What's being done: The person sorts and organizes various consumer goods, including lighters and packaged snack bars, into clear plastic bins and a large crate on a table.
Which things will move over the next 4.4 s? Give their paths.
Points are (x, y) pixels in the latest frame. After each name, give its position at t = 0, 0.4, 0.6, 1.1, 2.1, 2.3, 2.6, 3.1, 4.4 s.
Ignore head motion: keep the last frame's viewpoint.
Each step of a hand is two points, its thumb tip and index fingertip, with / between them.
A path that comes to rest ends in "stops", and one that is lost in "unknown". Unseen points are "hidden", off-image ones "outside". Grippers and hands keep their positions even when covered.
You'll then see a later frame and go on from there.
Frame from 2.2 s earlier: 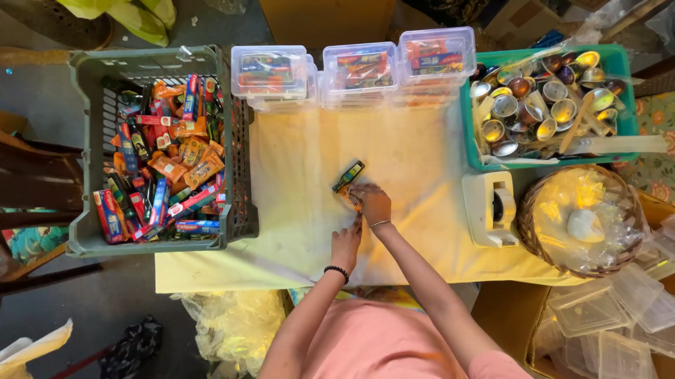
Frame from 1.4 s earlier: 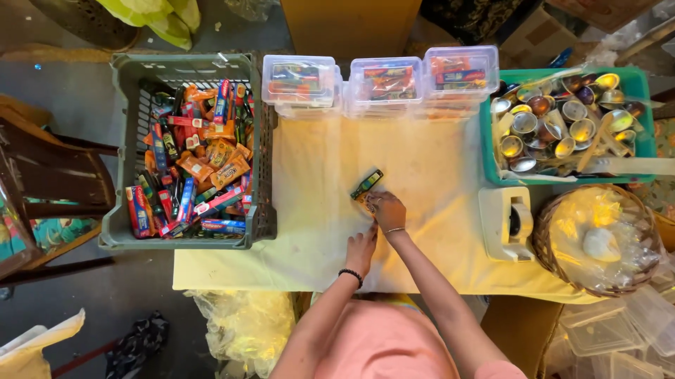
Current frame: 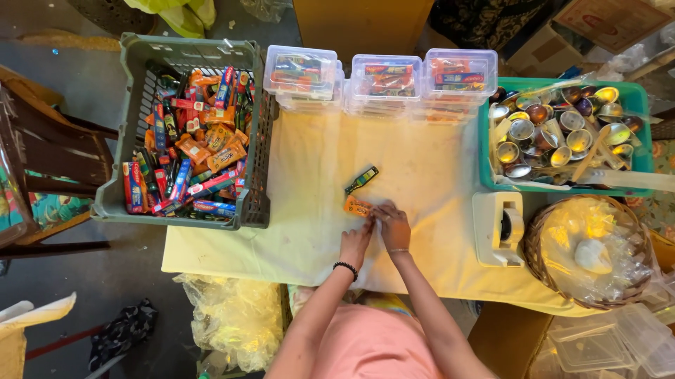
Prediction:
small orange packet: (359, 207) (360, 208) (360, 210) (360, 211) (345, 229) (345, 238) (351, 243) (366, 200) (350, 206)
left hand: (359, 240)/(370, 218) (358, 240)/(371, 218) (359, 242)/(371, 220) (360, 257)/(377, 231) (338, 221)/(348, 216) (335, 228)/(349, 226) (340, 228)/(356, 226) (358, 197)/(374, 194) (347, 188)/(355, 181)
right hand: (382, 217)/(373, 209) (382, 216)/(375, 211) (380, 218)/(375, 214) (384, 217)/(378, 208) (351, 235)/(350, 231) (350, 245)/(345, 238) (359, 245)/(357, 240) (363, 213)/(361, 207) (361, 183)/(352, 185)

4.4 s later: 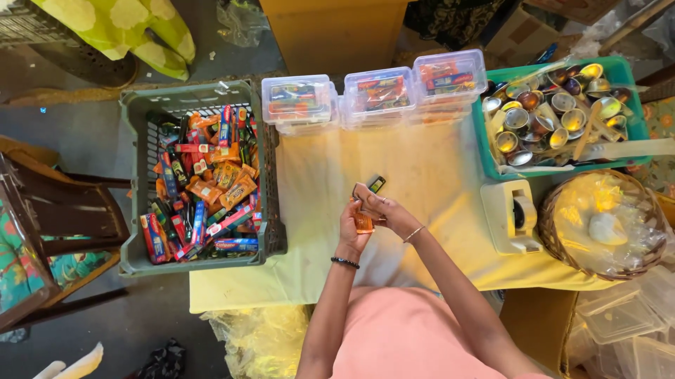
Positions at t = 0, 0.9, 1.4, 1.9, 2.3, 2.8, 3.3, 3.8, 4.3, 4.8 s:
small orange packet: (364, 220) (345, 240) (331, 254) (356, 247) (325, 246) (347, 262) (345, 249) (319, 195) stops
small dark green bottle: (371, 188) (371, 188) (371, 188) (371, 188) (371, 188) (371, 188) (371, 188) (370, 204) (362, 237) (348, 240)
left hand: (357, 203)/(363, 194) (335, 231)/(362, 226) (324, 226)/(355, 212) (349, 221)/(356, 207) (317, 220)/(318, 205) (335, 224)/(356, 214) (344, 229)/(345, 231) (394, 205)/(387, 183) (371, 228)/(371, 214) (338, 221)/(354, 209)
right hand: (372, 196)/(361, 199) (350, 232)/(356, 205) (343, 230)/(351, 201) (357, 218)/(362, 199) (361, 228)/(365, 216) (336, 217)/(339, 201) (391, 236)/(382, 251) (392, 234)/(385, 245) (388, 238)/(379, 253) (378, 217)/(369, 221)

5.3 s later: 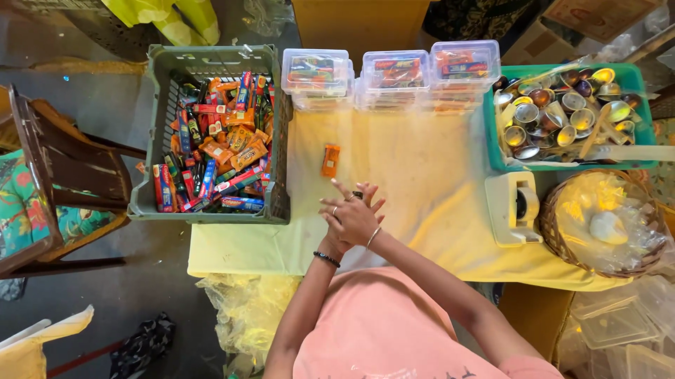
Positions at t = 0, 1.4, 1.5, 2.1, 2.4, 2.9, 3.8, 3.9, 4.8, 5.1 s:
small dark green bottle: (354, 206) (344, 219) (347, 218) (347, 211) (347, 207) (356, 206) (374, 204) (376, 204) (371, 196) (376, 205)
left hand: (341, 195)/(366, 184) (348, 203)/(360, 196) (348, 201)/(360, 195) (336, 198)/(345, 192) (346, 195)/(355, 194) (339, 197)/(349, 191) (378, 220)/(380, 227) (381, 220)/(381, 233) (379, 220)/(375, 227) (384, 228)/(382, 239)
right hand: (332, 206)/(330, 201) (333, 197)/(334, 180) (339, 192)/(343, 175) (334, 200)/(329, 181) (352, 180)/(353, 164) (334, 200)/(331, 184) (385, 181)/(382, 188) (389, 179)/(384, 189) (363, 190)/(371, 182) (378, 183)/(378, 179)

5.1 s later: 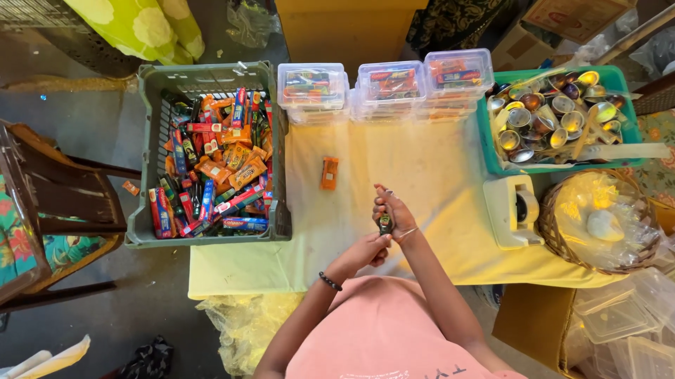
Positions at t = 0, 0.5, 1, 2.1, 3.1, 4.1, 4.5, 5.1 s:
small dark green bottle: (385, 218) (383, 222) (380, 220) (366, 201) hidden (344, 182) stops
red and blue toothpaste box: (238, 199) (238, 199) (238, 199) (238, 199) (238, 199) (234, 181) (233, 173) (386, 184)
left hand: (389, 236)/(388, 248) (391, 233)/(391, 242) (382, 234)/(371, 232) (370, 228)/(353, 197) (369, 223)/(376, 242) (254, 180)/(239, 163) (247, 187)/(234, 178) (378, 206)/(376, 197)
right hand: (381, 191)/(379, 187) (375, 196)/(370, 194) (376, 198)/(371, 196) (363, 209)/(363, 213) (369, 211)/(368, 221) (388, 214)/(388, 228) (390, 213)/(387, 227) (404, 209)/(394, 216)

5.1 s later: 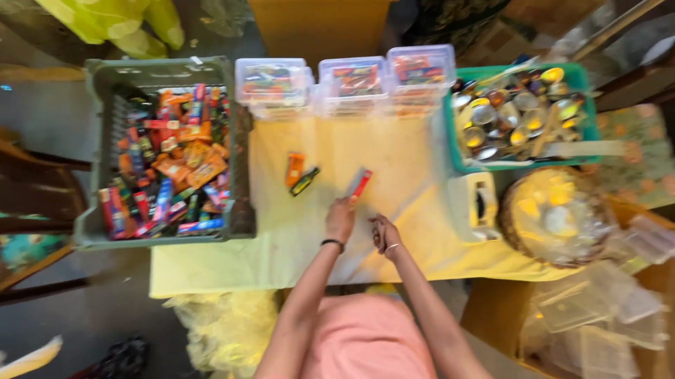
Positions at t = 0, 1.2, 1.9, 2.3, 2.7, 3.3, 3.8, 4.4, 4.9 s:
red and blue toothpaste box: (360, 187) (369, 195) (366, 200) (364, 200) (360, 194) stops
right hand: (378, 212)/(369, 219) (365, 206)/(362, 201) (375, 195)/(370, 192) (378, 188)/(379, 178) (352, 216)/(347, 206) (361, 193)/(363, 196) (367, 204)/(361, 199) (360, 206)/(358, 198) (367, 202)/(362, 198)

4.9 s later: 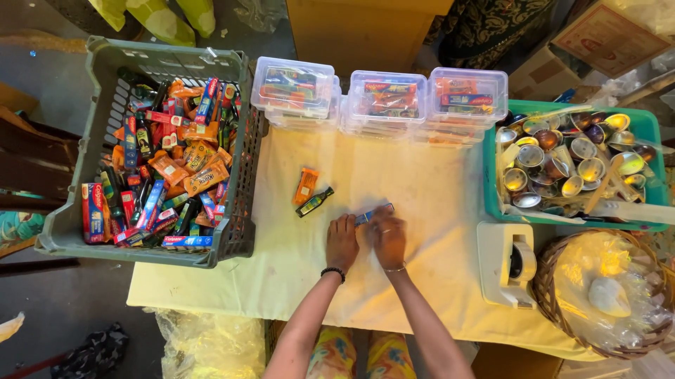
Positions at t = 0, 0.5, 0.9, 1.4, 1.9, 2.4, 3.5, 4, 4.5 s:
right hand: (378, 225)/(372, 219) (384, 223)/(384, 218) (379, 226)/(377, 216) (367, 227)/(366, 224) (382, 226)/(377, 224) (363, 234)/(363, 234) (366, 227)/(364, 217) (390, 225)/(386, 207) (376, 229)/(372, 212)

